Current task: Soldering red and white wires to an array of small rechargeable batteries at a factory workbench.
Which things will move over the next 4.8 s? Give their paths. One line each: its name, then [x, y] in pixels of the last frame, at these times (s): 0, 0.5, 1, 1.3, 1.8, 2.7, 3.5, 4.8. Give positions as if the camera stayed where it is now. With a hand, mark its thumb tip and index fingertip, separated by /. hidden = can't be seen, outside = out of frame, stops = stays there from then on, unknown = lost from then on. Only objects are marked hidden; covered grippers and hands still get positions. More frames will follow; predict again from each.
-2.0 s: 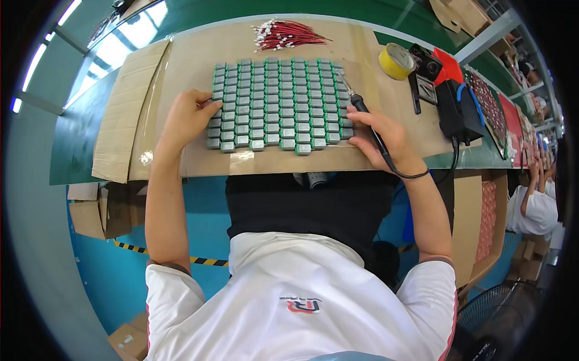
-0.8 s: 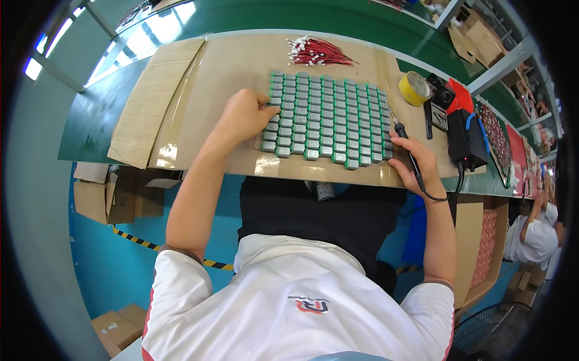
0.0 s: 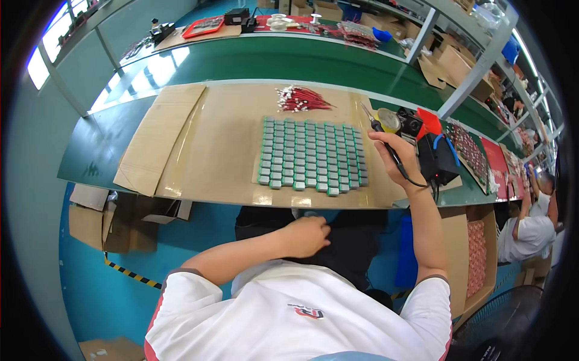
black soldering iron: [383, 136] [347, 92] [352, 106] [352, 106] [348, 106] [352, 113] [340, 108] [308, 126]
red wire lead with white connector: hidden hidden hidden hidden [305, 102] [311, 115] [267, 119] [252, 132]
left hand: [328, 243]/[325, 231] [279, 104]/[274, 101] [288, 110]/[283, 98] [297, 106]/[298, 101] [296, 102]/[296, 100] [308, 122]/[306, 122] [268, 119]/[264, 122] [258, 127]/[252, 130]
right hand: [378, 144]/[374, 134] [342, 97]/[336, 90] [348, 112]/[343, 104] [348, 113]/[344, 104] [344, 114]/[340, 106] [334, 119]/[336, 106] [334, 115]/[330, 96] [309, 133]/[302, 119]

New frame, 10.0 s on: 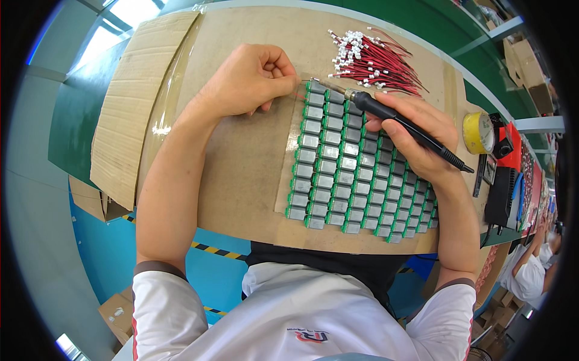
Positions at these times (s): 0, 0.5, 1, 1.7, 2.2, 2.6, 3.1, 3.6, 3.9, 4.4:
red wire lead with white connector: [288, 85] [287, 84] [287, 84] [278, 79] [274, 81] [273, 77] stops
left hand: [297, 80]/[286, 84] [297, 80]/[286, 83] [296, 80]/[287, 83] [297, 83]/[288, 82] [291, 95]/[289, 90] [293, 87]/[286, 85] stops

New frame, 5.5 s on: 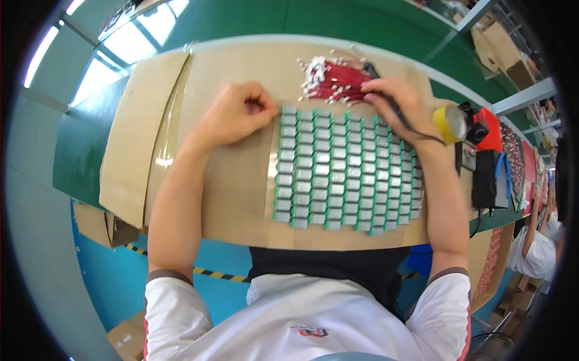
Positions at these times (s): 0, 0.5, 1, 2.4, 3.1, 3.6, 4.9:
black soldering iron: [380, 86] [381, 86] [398, 82] [352, 116] [348, 128] stops
red wire lead with white connector: hidden [348, 87] [360, 84] [263, 127] stops
left hand: [269, 116]/[263, 115] [267, 113]/[265, 106] [262, 110]/[262, 96] [279, 130]/[278, 125] unknown
right hand: [372, 98]/[367, 88] [371, 95]/[368, 88] [385, 96]/[384, 83] [339, 129]/[334, 101] [352, 133]/[338, 113] [349, 137]/[336, 117] [344, 140]/[335, 118]

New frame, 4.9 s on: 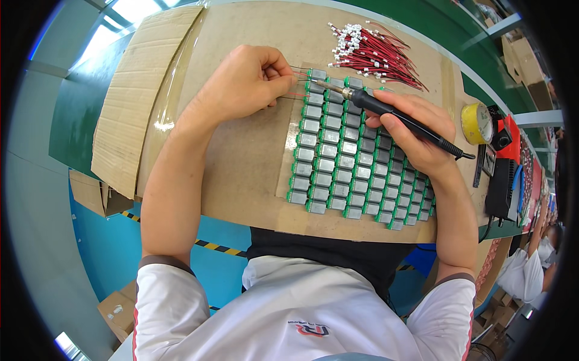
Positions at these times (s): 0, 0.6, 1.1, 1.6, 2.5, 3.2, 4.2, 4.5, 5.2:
black soldering iron: [384, 108] [386, 108] [386, 110] [387, 110] [385, 114] [382, 116] [388, 110] [426, 79] [428, 74]
red wire lead with white connector: [286, 88] [286, 88] [287, 88] [286, 88] [275, 82] stops
right hand: [382, 119]/[376, 92] [384, 118]/[380, 92] [385, 120]/[380, 93] [386, 119]/[380, 94] [391, 124]/[379, 98] [382, 126]/[377, 98] [389, 122]/[384, 95] [426, 89]/[419, 61] [415, 78]/[414, 68]

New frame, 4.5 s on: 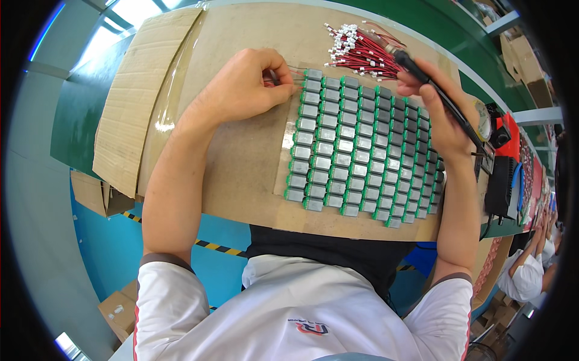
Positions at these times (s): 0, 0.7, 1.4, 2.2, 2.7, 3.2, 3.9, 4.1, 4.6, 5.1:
black soldering iron: [422, 76] [424, 72] [444, 69] [459, 72] [445, 67] [437, 66] [437, 62] [436, 62] [413, 74] [396, 89]
red wire lead with white connector: hidden [387, 62] [409, 57] [425, 48] [414, 50] [398, 45] [412, 47] [380, 43] [346, 74] [309, 90]
left hand: [289, 87]/[280, 86] [288, 88]/[277, 86] [287, 87]/[280, 87] [289, 87]/[269, 86] [294, 48]/[288, 36] [376, 45]/[374, 31] [400, 48]/[390, 44] [348, 35]/[339, 34] [329, 82]/[330, 69] [337, 106]/[337, 99]
right hand: [421, 86]/[414, 59] [412, 76]/[410, 66] [434, 72]/[431, 63] [447, 71]/[450, 60] [433, 69]/[437, 59] [426, 73]/[428, 59] [415, 68]/[421, 48] [415, 64]/[419, 49] [387, 86]/[386, 63] [371, 110]/[370, 83]

